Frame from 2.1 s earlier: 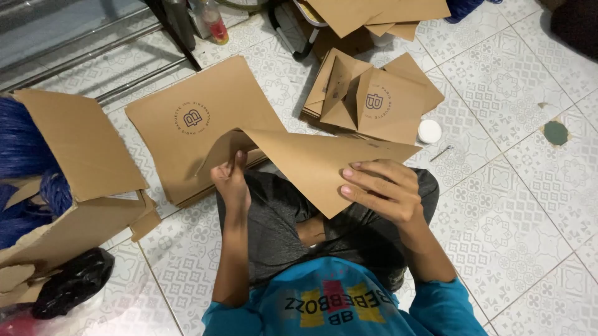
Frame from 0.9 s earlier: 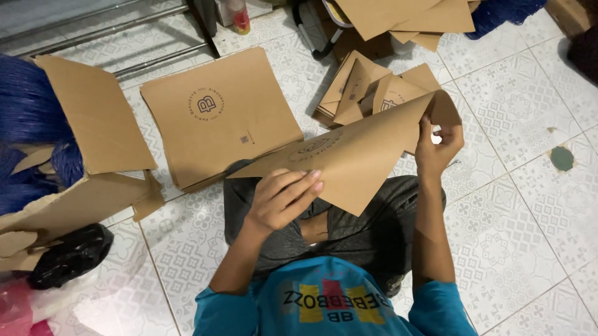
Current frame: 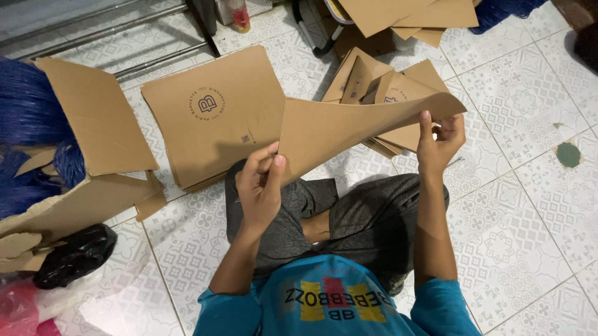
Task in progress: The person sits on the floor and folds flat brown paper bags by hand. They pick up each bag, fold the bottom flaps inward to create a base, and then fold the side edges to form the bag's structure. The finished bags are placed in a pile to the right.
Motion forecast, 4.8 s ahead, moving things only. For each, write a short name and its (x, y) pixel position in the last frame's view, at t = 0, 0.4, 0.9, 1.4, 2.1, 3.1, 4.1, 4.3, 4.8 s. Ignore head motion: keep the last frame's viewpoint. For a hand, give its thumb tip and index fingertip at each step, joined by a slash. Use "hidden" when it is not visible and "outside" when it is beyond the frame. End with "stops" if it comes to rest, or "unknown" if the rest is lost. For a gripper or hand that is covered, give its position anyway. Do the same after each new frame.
brown paper bag with logo: (355, 128) (354, 125) (275, 103) (280, 95) (270, 102) (265, 106) outside outside outside
left hand: (277, 159)/(276, 144) (271, 158)/(269, 144) (193, 115)/(185, 108) (228, 141)/(217, 132) (220, 148)/(208, 131) (218, 151)/(205, 131) (198, 155)/(196, 152) (192, 166)/(193, 161) (205, 165)/(188, 159)
right hand: (426, 111)/(439, 107) (425, 111)/(438, 106) (358, 129)/(357, 119) (352, 114)/(354, 104) (342, 116)/(344, 108) (333, 132)/(336, 115) outside outside (310, 53)/(312, 52)

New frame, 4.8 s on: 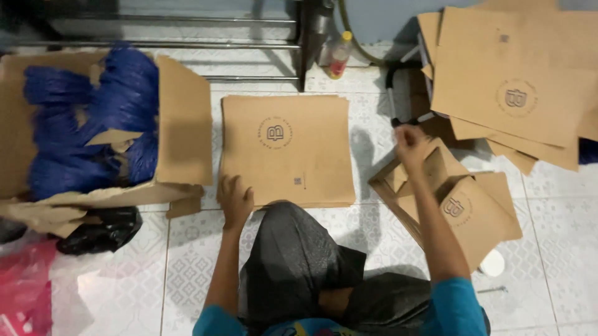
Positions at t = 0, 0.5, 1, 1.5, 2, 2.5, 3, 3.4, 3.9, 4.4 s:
brown paper bag with logo: (285, 149) (283, 146) (286, 146) (296, 144) (298, 148) (299, 147) (297, 145) (295, 142) (295, 146) (293, 141)
left hand: (252, 186)/(240, 175) (245, 172)/(228, 160) (237, 166)/(225, 158) (241, 164)/(231, 151) (250, 170)/(242, 156) (253, 163)/(244, 158) (239, 156)/(241, 159) (235, 158)/(235, 153) (241, 157)/(244, 160) (248, 159)/(241, 144)
right hand: (396, 127)/(398, 126) (334, 163)/(349, 155) (346, 154)/(353, 150) (363, 150)/(366, 143) (357, 156)/(363, 148) (352, 159)/(365, 147) (356, 152)/(364, 145) (356, 146)/(363, 136) (350, 151)/(357, 142) (350, 147)/(360, 134)

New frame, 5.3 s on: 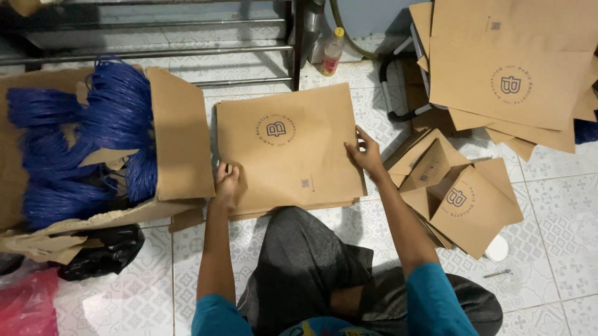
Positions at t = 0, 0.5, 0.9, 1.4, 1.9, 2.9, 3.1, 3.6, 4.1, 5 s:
brown paper bag with logo: (290, 147) (290, 147) (292, 148) (291, 150) (293, 150) (288, 149) (289, 148) (295, 141) (307, 142) (309, 158)
right hand: (346, 144)/(358, 125) (342, 125)/(353, 108) (345, 118)/(344, 114) (338, 120)/(341, 116) (330, 107)/(331, 105) (345, 122)/(342, 133) (343, 147)/(339, 159) (355, 147)/(360, 159) (364, 153)/(374, 151) (370, 163)/(359, 163)

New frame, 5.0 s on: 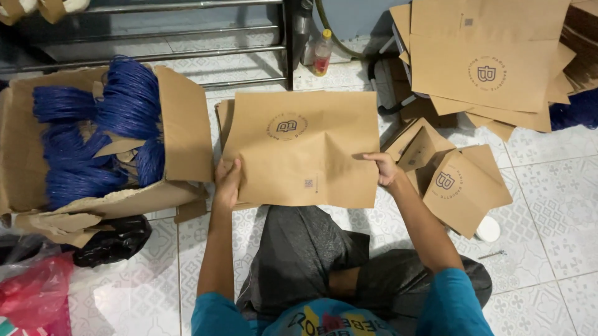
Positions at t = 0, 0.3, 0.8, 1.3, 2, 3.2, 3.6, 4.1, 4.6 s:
brown paper bag with logo: (304, 149) (299, 152) (299, 144) (287, 138) (280, 144) (294, 140) (291, 128) (297, 136) (293, 137)
left hand: (243, 147)/(225, 145) (240, 151)/(232, 148) (262, 157)/(235, 138) (256, 146)/(227, 143) (244, 144)/(219, 144) (247, 151)/(223, 138) (252, 145)/(224, 138) (259, 149)/(244, 153) (243, 142)/(236, 148)
right hand: (362, 154)/(352, 155) (352, 154)/(351, 147) (346, 158)/(347, 145) (353, 171)/(341, 147) (337, 154)/(329, 153) (350, 153)/(334, 156) (343, 162)/(341, 152) (345, 149)/(343, 148) (340, 141)/(339, 144)

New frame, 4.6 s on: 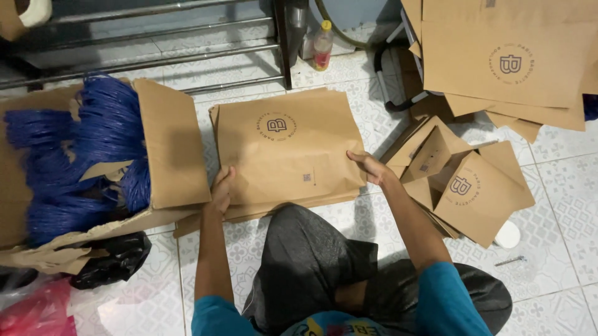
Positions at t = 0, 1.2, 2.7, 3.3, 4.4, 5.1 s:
brown paper bag with logo: (290, 149) (297, 134) (310, 173) (315, 172) (297, 143) (297, 152)
left hand: (234, 161)/(229, 163) (247, 172)/(242, 181) (246, 198)/(248, 197) (246, 181)/(234, 161) (285, 193)/(283, 183) (286, 196)/(291, 192)
right hand: (341, 153)/(340, 153) (355, 152)/(362, 163) (378, 135)/(389, 130) (391, 158)/(399, 142) (310, 191)/(309, 172) (311, 192)/(311, 190)

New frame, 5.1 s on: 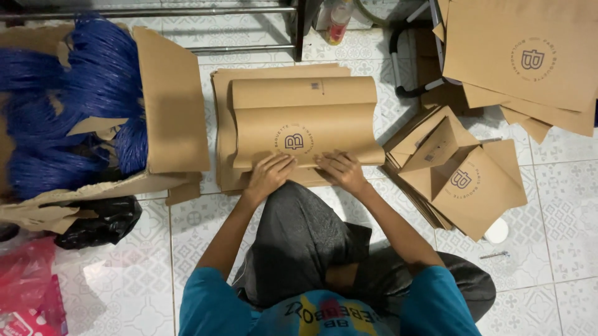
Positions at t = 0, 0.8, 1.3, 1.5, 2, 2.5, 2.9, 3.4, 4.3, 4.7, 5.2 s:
brown paper bag with logo: (306, 123) (353, 222) (385, 208) (385, 225) (365, 259) (383, 266) (457, 303) (407, 297) (369, 254) (357, 208) (396, 233)
left hand: (289, 169)/(295, 164) (331, 224)/(312, 199) (400, 288)/(400, 298) (429, 325)/(413, 322) outside/(419, 330) outside outside (366, 308)/(366, 311) (360, 303)/(352, 302) (363, 266)/(335, 262) (407, 307)/(396, 305)
right hand: (317, 166)/(317, 164) (424, 237)/(432, 241) (460, 263)/(464, 268) (440, 300)/(459, 278) (444, 305)/(444, 295) (458, 311)/(451, 312) outside (438, 299)/(434, 297) (437, 295)/(443, 290) (425, 274)/(428, 267) (453, 329)/(460, 240)

